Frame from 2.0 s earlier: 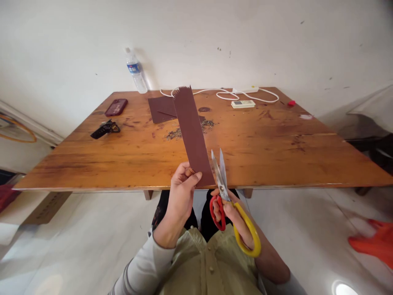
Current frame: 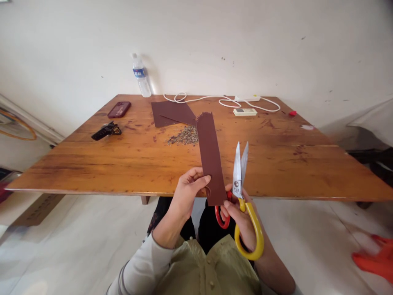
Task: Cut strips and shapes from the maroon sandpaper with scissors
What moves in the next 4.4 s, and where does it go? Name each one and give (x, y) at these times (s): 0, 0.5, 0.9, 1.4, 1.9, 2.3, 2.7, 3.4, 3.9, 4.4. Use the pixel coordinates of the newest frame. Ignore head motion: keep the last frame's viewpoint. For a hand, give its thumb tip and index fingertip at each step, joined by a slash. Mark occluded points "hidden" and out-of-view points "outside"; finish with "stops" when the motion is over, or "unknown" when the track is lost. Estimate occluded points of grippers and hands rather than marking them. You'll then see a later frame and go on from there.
maroon sandpaper strip with jagged end: (210, 159) (185, 147) (191, 149) (190, 153) (189, 151) stops
scissors with red and yellow handles: (238, 199) (225, 208) (222, 208) (219, 208) (218, 206) stops
left hand: (216, 176)/(209, 176) (201, 161)/(191, 165) (209, 165)/(201, 163) (208, 170)/(203, 167) stops
right hand: (219, 199)/(224, 193) (224, 204)/(212, 200) unknown

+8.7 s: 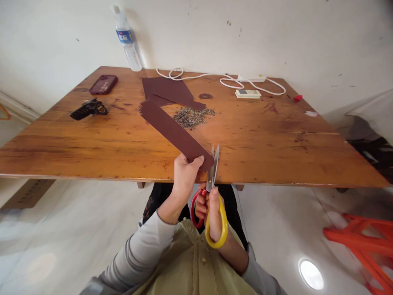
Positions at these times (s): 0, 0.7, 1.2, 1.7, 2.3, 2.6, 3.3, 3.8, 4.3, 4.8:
maroon sandpaper strip with jagged end: (176, 135) (174, 136) (176, 135) (180, 136) (182, 137) (182, 137) (183, 138) (179, 136) (179, 136) (175, 137)

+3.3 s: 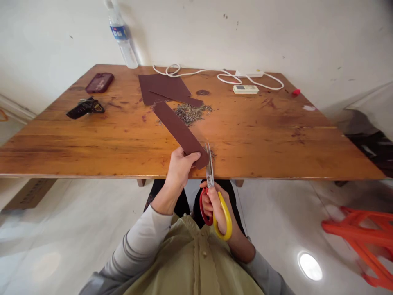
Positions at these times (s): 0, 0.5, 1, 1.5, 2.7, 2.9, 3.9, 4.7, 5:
maroon sandpaper strip with jagged end: (180, 134) (175, 132) (175, 133) (172, 134) (168, 134) (168, 133) (168, 126) (230, 163) (205, 116)
scissors with red and yellow handles: (211, 188) (208, 187) (208, 187) (207, 188) (206, 188) (206, 188) (219, 190) (268, 175) (251, 168)
left hand: (202, 154)/(197, 153) (203, 152)/(196, 152) (202, 153)/(197, 152) (200, 151)/(194, 152) (199, 149)/(195, 151) (200, 149)/(195, 151) (196, 144)/(191, 145) (198, 169)/(202, 173) (188, 132)/(191, 138)
right hand: (206, 184)/(200, 189) (209, 184)/(198, 186) (206, 183)/(198, 189) (207, 184)/(196, 187) (207, 183)/(195, 188) (205, 183)/(196, 188) (227, 188)/(206, 187) (276, 171)/(252, 169) (253, 159)/(233, 166)

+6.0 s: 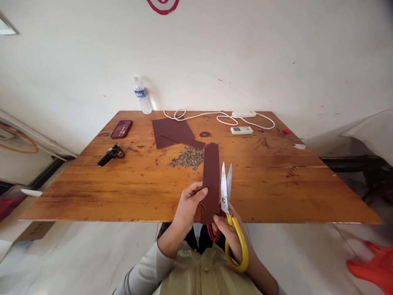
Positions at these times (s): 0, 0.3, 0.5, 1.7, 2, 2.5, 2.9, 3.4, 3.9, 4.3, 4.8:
maroon sandpaper strip with jagged end: (211, 182) (214, 183) (216, 182) (198, 167) (203, 171) (239, 191) (219, 204) (213, 181) (187, 172) (194, 172) (197, 169)
scissors with red and yellow handles: (227, 213) (233, 209) (236, 209) (237, 208) (240, 207) (245, 204) (241, 206) (235, 200) (229, 216) (231, 220) (233, 224)
left hand: (211, 189)/(210, 189) (216, 193)/(212, 193) (217, 196)/(212, 197) (209, 187)/(198, 189) (212, 188)/(202, 191) (197, 181)/(198, 180) (197, 178)/(202, 180) (224, 196)/(219, 192) (210, 179)/(201, 176) (213, 181)/(205, 177) (214, 186)/(207, 184)
right hand: (210, 211)/(213, 210) (217, 208)/(218, 204) (219, 209)/(222, 203) (239, 201)/(223, 201) (223, 203)/(226, 199) (248, 193)/(233, 199) (228, 212)/(223, 208) (224, 197)/(219, 195) (234, 218)/(214, 210) (236, 220)/(215, 214) (237, 223)/(216, 223)

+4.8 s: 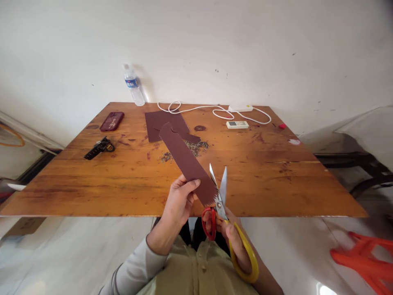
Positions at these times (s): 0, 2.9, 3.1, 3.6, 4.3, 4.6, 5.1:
right hand: (226, 218)/(207, 219) (222, 209)/(206, 220) (220, 212)/(204, 216) (218, 215)/(203, 214) stops

